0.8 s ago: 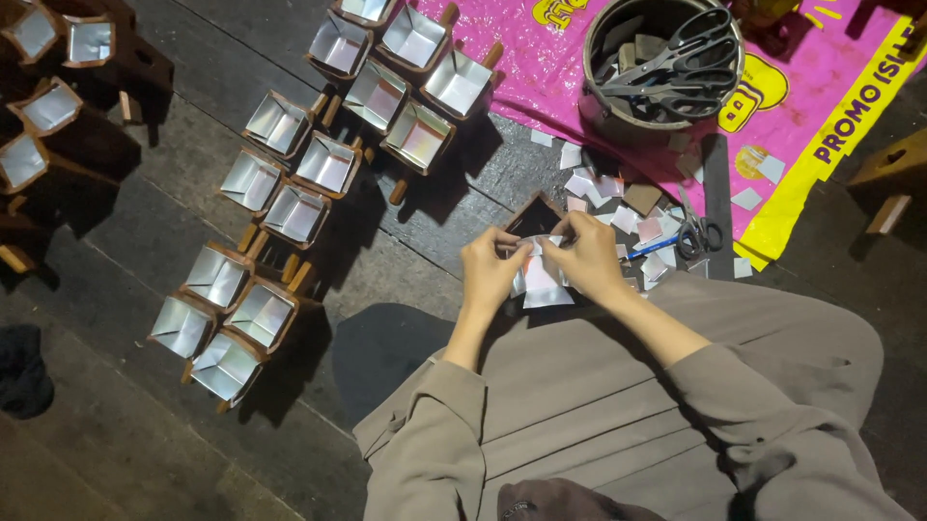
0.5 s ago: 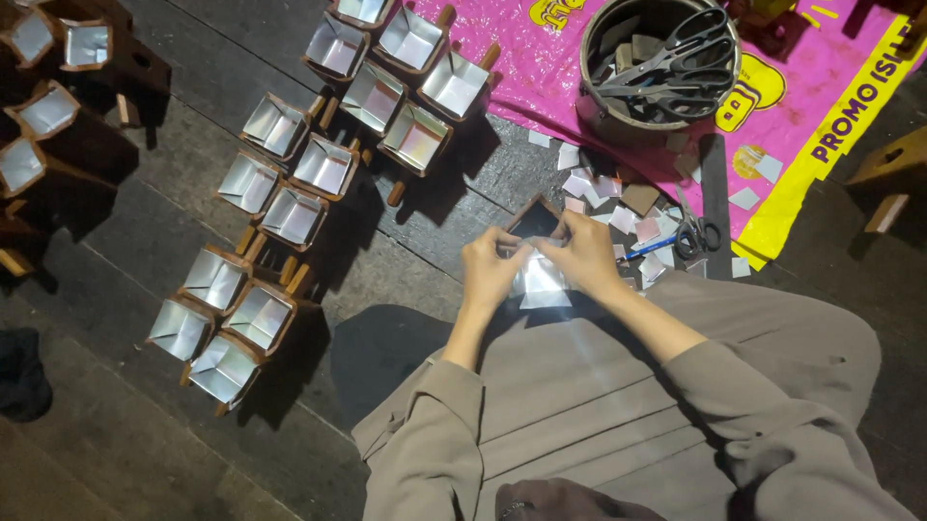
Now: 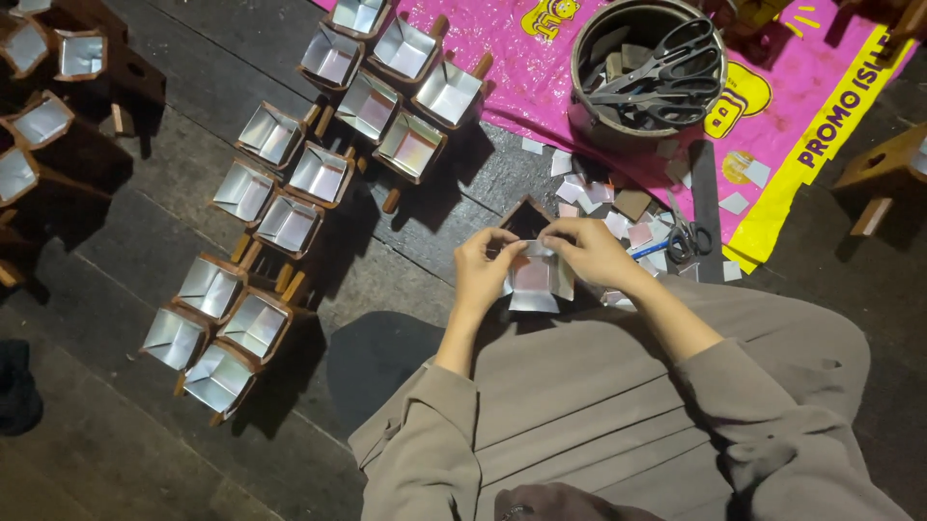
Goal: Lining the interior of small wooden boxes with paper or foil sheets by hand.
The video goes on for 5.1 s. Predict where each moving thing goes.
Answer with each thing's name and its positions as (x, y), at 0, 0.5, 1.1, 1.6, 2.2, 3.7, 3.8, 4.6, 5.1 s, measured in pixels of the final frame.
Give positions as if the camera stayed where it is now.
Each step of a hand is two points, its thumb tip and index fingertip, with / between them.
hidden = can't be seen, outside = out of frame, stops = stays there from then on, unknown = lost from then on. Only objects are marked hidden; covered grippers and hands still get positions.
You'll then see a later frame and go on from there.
folded silver foil liner: (535, 276) (541, 254) (527, 255) (518, 257) (514, 257) (512, 263) (513, 263) stops
small wooden box with handle: (527, 240) (527, 248) (523, 273) stops
left hand: (525, 244)/(515, 238) (505, 230)/(494, 218) (498, 281)/(484, 260) (492, 263)/(485, 258) (492, 260)/(488, 256) (504, 274)/(490, 231) (508, 273)/(493, 233) (509, 267)/(488, 249) (503, 270)/(500, 240)
right hand: (545, 239)/(539, 237) (571, 225)/(567, 219) (560, 247)/(559, 234) (552, 251)/(554, 249) (532, 243)/(532, 224) (531, 269)/(525, 226) (535, 269)/(527, 227) (535, 268)/(547, 246) (534, 240)/(531, 232)

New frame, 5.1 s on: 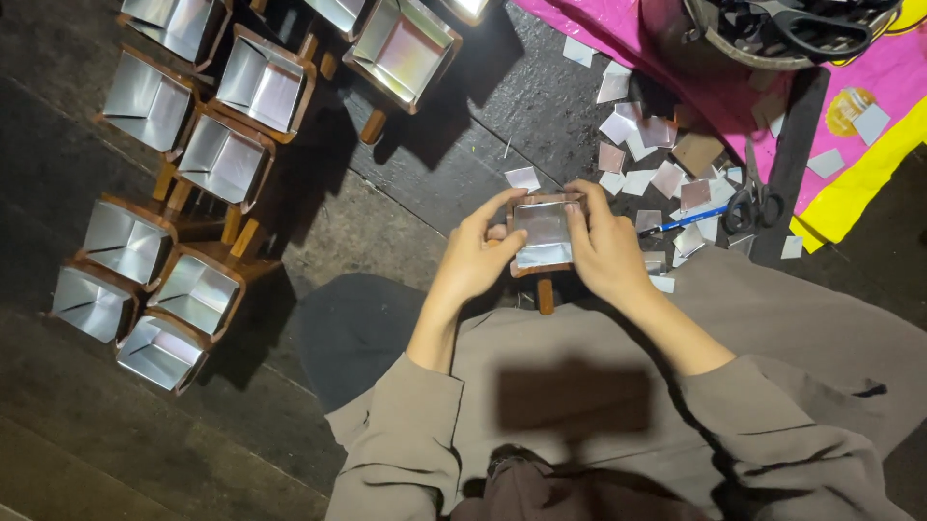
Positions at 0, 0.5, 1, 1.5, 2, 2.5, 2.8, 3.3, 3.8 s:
folded silver foil liner: (543, 236) (545, 234) (546, 234) (548, 235) (548, 230) (542, 229) (552, 226) (545, 230) (545, 210)
small wooden box with handle: (545, 240) (545, 237) (546, 237) (549, 238) (548, 233) (542, 231) (550, 197) (544, 209) (546, 213)
left hand: (521, 237)/(520, 194) (525, 208)/(521, 187) (532, 200)/(526, 194) (530, 206)/(527, 198) (542, 256)/(513, 187) (517, 255)/(508, 188) (531, 249)/(507, 171) (499, 213)/(502, 172) (498, 189)/(504, 173)
right hand: (569, 207)/(565, 191) (563, 198)/(563, 189) (557, 199)/(557, 191) (545, 203)/(561, 193) (580, 214)/(578, 192) (574, 243)/(573, 184) (583, 239)/(588, 170) (582, 232)/(590, 173) (584, 196)/(585, 182)

